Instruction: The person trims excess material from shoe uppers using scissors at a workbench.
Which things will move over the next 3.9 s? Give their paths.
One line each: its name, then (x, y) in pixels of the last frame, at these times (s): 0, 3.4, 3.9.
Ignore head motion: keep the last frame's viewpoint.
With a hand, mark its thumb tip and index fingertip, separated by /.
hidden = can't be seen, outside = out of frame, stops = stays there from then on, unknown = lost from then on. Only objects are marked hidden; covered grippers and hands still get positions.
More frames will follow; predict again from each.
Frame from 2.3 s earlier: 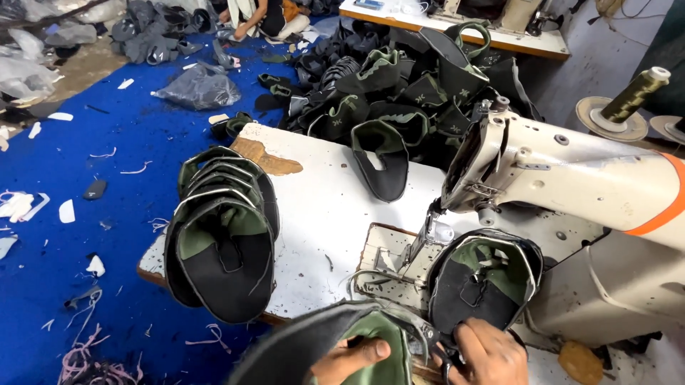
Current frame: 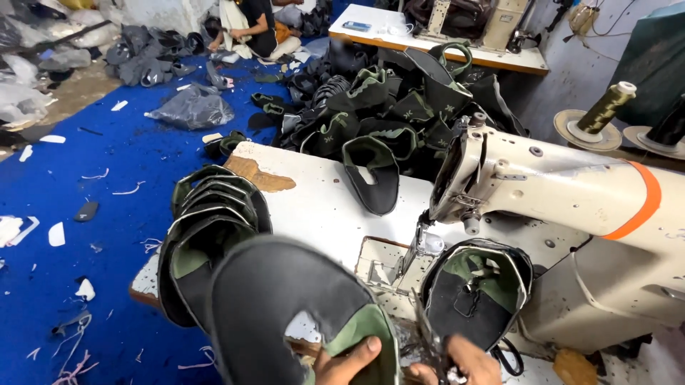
metal scissors with black handles: (437, 351) (454, 335) (456, 360)
black shoe upper with green lining: (294, 315) (381, 350) (334, 339)
left hand: (373, 342)/(374, 322) (365, 356)/(374, 321) (321, 311)/(340, 315)
right hand: (413, 366)/(442, 357) (428, 370)/(417, 342) (441, 378)/(474, 352)

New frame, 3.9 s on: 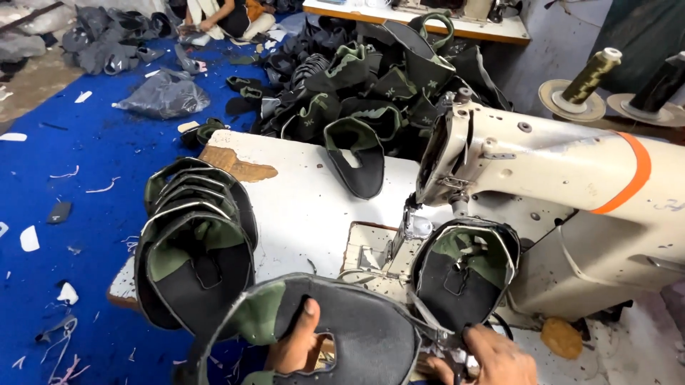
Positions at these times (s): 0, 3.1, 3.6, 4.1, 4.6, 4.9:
metal scissors with black handles: (445, 340) (427, 347) (435, 338) (426, 341) stops
right hand: (431, 359)/(462, 330) (418, 354)/(439, 346) (412, 353)/(448, 346) (417, 357)/(445, 348) (419, 352)/(456, 342) (428, 354)/(447, 348)

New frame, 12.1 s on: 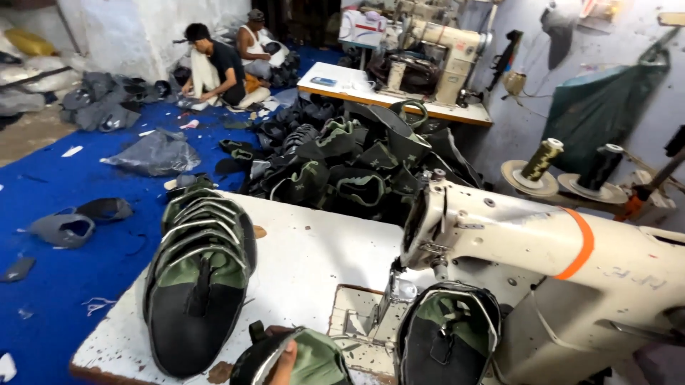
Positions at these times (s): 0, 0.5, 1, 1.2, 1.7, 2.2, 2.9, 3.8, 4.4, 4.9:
black shoe upper with green lining: (298, 359) (300, 361) (302, 378) outside (312, 384) outside outside outside stops
left hand: (293, 345)/(288, 341) (299, 329)/(296, 324) (274, 321)/(284, 336) (281, 326)/(285, 323) (287, 328)/(294, 326) (299, 336)/(302, 330) (318, 349)/(319, 344) (336, 370)/(334, 360) (346, 384)/(347, 376) (349, 374)/(358, 372)

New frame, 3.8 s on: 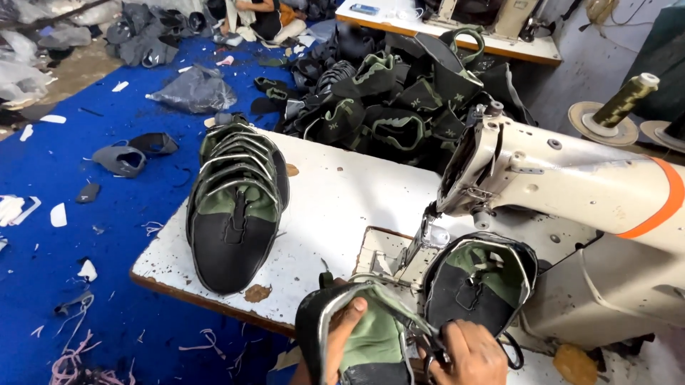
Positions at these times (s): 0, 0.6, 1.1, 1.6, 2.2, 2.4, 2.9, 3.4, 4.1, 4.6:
metal scissors with black handles: (430, 338) (427, 344) (423, 335) (421, 343) (419, 339) (418, 341) (420, 341) (429, 340) (428, 328) (430, 323)
left hand: (361, 306)/(358, 297) (369, 320)/(371, 312) (373, 311)/(381, 310) (351, 313)/(346, 281) (356, 306)/(353, 298) (347, 302)/(346, 293) (353, 304)/(349, 298) (342, 299)/(342, 295) (348, 297)/(345, 301) (343, 294)/(340, 298)
right hand: (430, 350)/(449, 328) (447, 356)/(451, 330) (409, 355)/(449, 332) (415, 360)/(439, 354) (417, 361)/(442, 356) (407, 369)/(442, 344) (411, 357)/(448, 361) (422, 355)/(451, 352) (448, 353)/(466, 326) (453, 347)/(468, 321)

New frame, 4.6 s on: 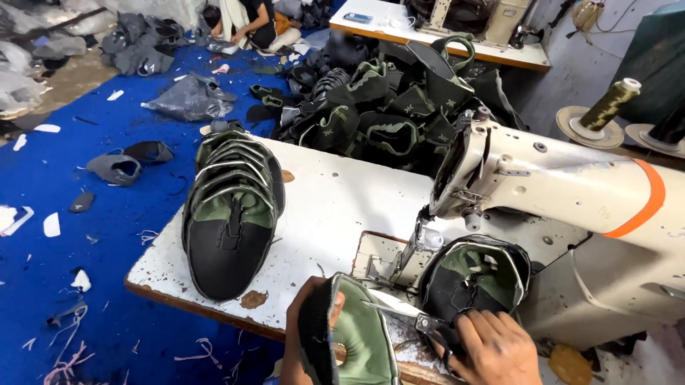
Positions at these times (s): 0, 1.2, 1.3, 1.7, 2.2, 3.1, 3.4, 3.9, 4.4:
metal scissors with black handles: (426, 323) (427, 325) (427, 325) (427, 327) (423, 326) (421, 330) (418, 335) (417, 342) (421, 335)
black shoe upper with green lining: (349, 332) (350, 333) (350, 332) (352, 334) (348, 334) (354, 344) (345, 346) (320, 344) (310, 342)
left hand: (340, 296)/(337, 300) (341, 299)/(339, 302) (340, 300)/(339, 303) (345, 297)/(340, 306) (342, 295)/(336, 304) (361, 316)/(354, 316) (360, 323)/(355, 312) (331, 315)/(331, 308) (343, 312)/(362, 312)
right hand: (449, 346)/(464, 319) (446, 341)/(466, 320) (446, 344)/(466, 322) (448, 347)/(467, 322) (442, 348)/(464, 324) (436, 355)/(452, 327) (439, 364)/(448, 331) (422, 358)/(449, 337) (428, 350)/(452, 333)

